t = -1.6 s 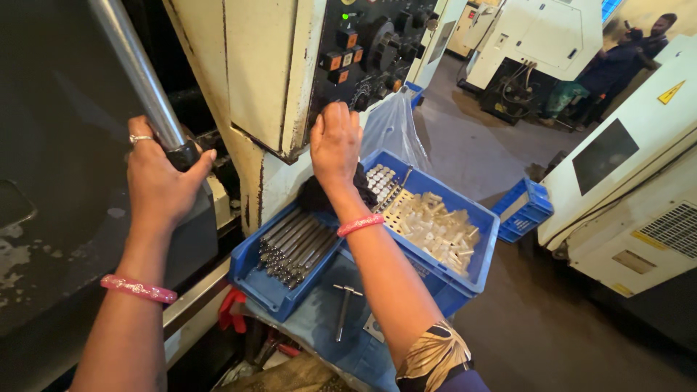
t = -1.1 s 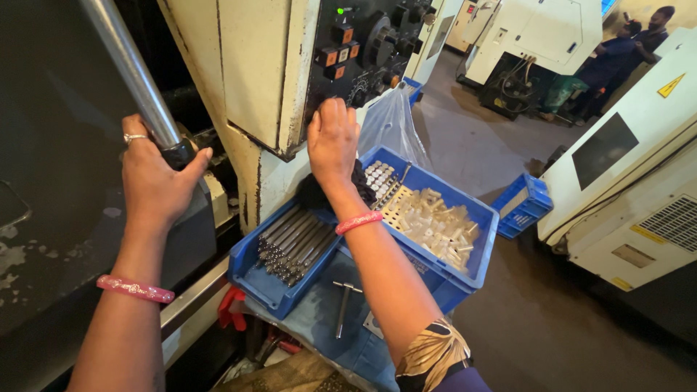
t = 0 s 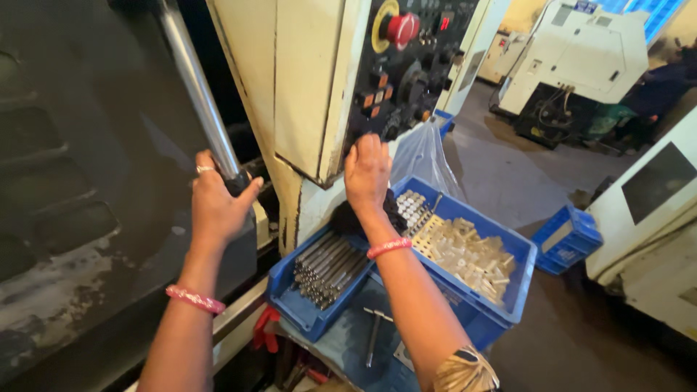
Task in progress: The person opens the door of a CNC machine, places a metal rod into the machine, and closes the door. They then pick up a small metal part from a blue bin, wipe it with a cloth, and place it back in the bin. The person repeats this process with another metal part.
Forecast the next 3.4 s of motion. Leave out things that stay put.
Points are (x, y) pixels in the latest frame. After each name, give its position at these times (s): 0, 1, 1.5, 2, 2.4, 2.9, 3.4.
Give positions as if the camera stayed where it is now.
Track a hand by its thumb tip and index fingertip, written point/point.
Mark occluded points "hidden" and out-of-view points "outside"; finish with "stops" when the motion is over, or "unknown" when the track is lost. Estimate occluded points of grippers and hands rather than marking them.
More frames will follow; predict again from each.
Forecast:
dark sliding machine door with steel handle: (103, 196) (132, 181) (111, 177) (72, 178) (67, 174) outside outside
left hand: (259, 180)/(222, 156) (255, 180)/(221, 159) (256, 181)/(219, 157) (260, 179)/(221, 151) (259, 179)/(221, 155) (220, 187)/(180, 166) (101, 228)/(56, 223)

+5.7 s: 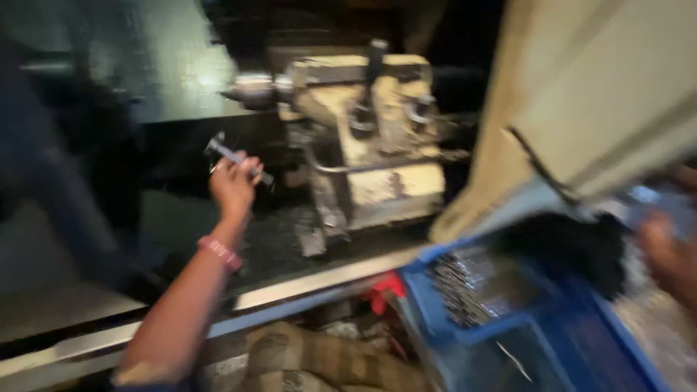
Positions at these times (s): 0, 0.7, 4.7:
steel rod with cross-shaped clamp: (512, 368) outside (166, 92)
machined steel rod: (240, 160) (497, 312) hidden
small cross-shaped metal clamp: (215, 145) (478, 286) hidden
left hand: (250, 153)/(245, 146) (481, 361)/(481, 346) (192, 60)/(160, 43)
right hand: (639, 212)/(664, 185) (491, 389)/(515, 371) (613, 168)/(619, 160)

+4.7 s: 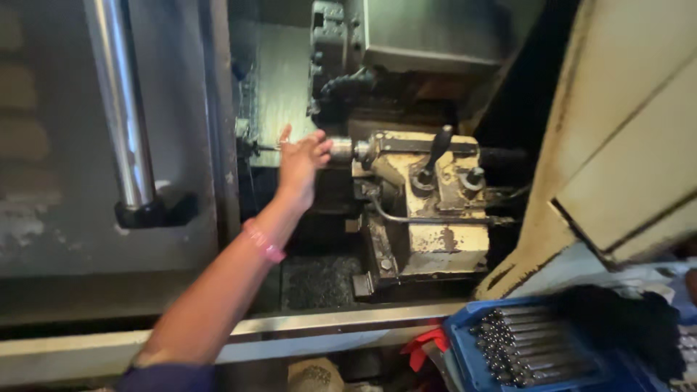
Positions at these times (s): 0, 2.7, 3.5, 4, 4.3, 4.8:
dark sliding machine door with steel handle: (98, 163) (303, 278) (301, 340) stops
left hand: (312, 128)/(289, 114) (524, 248)/(506, 247) outside outside outside outside
right hand: (659, 251)/(664, 243) outside outside outside outside outside

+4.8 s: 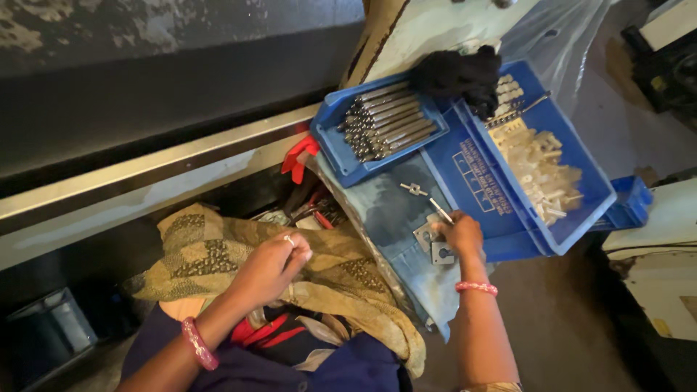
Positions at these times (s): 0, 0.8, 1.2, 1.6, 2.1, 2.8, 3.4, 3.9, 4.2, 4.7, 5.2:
machined steel rod: (441, 212) (380, 263) (354, 266) (344, 274) (346, 278) (338, 279) (353, 284) (422, 248) (460, 238) (459, 260) (417, 266)
notched metal gauge plate: (436, 224) (346, 260) (324, 258) (326, 267) (332, 273) (336, 272) (364, 271) (400, 238) (437, 211) stops
notched metal gauge plate: (442, 253) (442, 253) (442, 253) (442, 253) (442, 253) (442, 253) (442, 253) (442, 253) (442, 253) (441, 255) (375, 260)
left hand: (308, 254)/(301, 256) (366, 262)/(358, 260) (327, 234)/(331, 248) (332, 238)/(333, 254) (340, 242)/(345, 255) (338, 246)/(337, 264) (355, 245)/(351, 263) (382, 244)/(373, 230) (368, 247)/(362, 231) (374, 267)/(373, 259) (369, 249)/(377, 254)
right hand: (434, 226)/(447, 221) (372, 267)/(371, 253) (361, 268)/(361, 262) (353, 275)/(355, 270) (349, 282)/(355, 289) (344, 280)/(346, 296) (343, 288)/(350, 300) (408, 243)/(405, 247) (443, 236)/(455, 232) (441, 259)/(450, 266) (409, 267)/(406, 266)

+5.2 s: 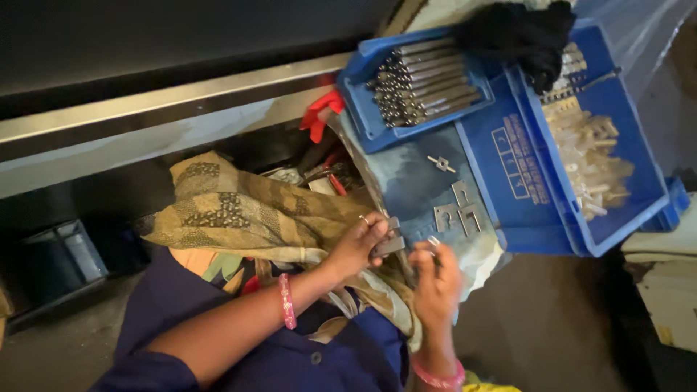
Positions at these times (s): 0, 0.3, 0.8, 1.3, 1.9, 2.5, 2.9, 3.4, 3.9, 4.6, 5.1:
machined steel rod: (433, 248) (433, 257) (407, 250) (392, 258) (387, 269) (389, 259) (385, 283) (378, 275) (385, 293) (448, 251) (637, 133)
notched metal gauge plate: (390, 237) (382, 234) (376, 235) (383, 254) (384, 266) (386, 256) (383, 280) (373, 273) (363, 267) (423, 240) (429, 234)
left hand: (383, 224)/(391, 229) (377, 214)/(391, 224) (377, 206)/(387, 225) (388, 229)/(390, 242) (395, 243)/(392, 254) (392, 230)/(392, 246) (398, 257)/(395, 264) (385, 245)/(378, 256) (377, 246)/(370, 258) (386, 236)/(386, 222) (353, 218)/(357, 213)
right hand: (424, 249)/(421, 246) (436, 262)/(439, 250) (422, 264)/(420, 252) (394, 266)/(396, 263) (392, 276)/(396, 279) (396, 268)/(389, 265) (392, 290)/(383, 301) (380, 281)/(372, 290) (366, 276)/(371, 296) (440, 251)/(439, 247) (612, 137)/(626, 128)

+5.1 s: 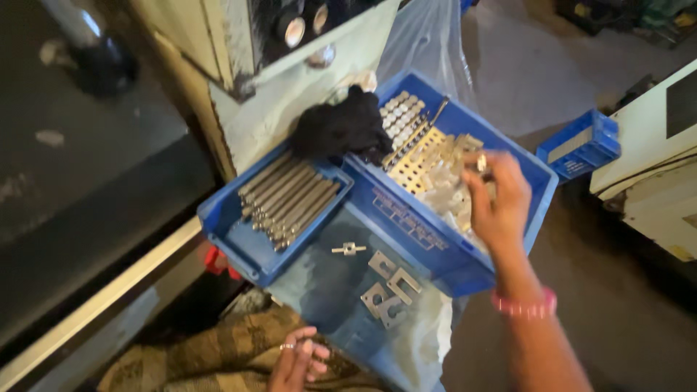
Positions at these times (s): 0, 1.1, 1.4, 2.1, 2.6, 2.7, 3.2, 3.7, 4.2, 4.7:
machined steel rod: (480, 167) (428, 97) stops
right hand: (467, 174)/(471, 163) (438, 109)/(444, 91) (434, 112)/(438, 95) (419, 110)/(420, 100) (415, 111)/(415, 102) stops

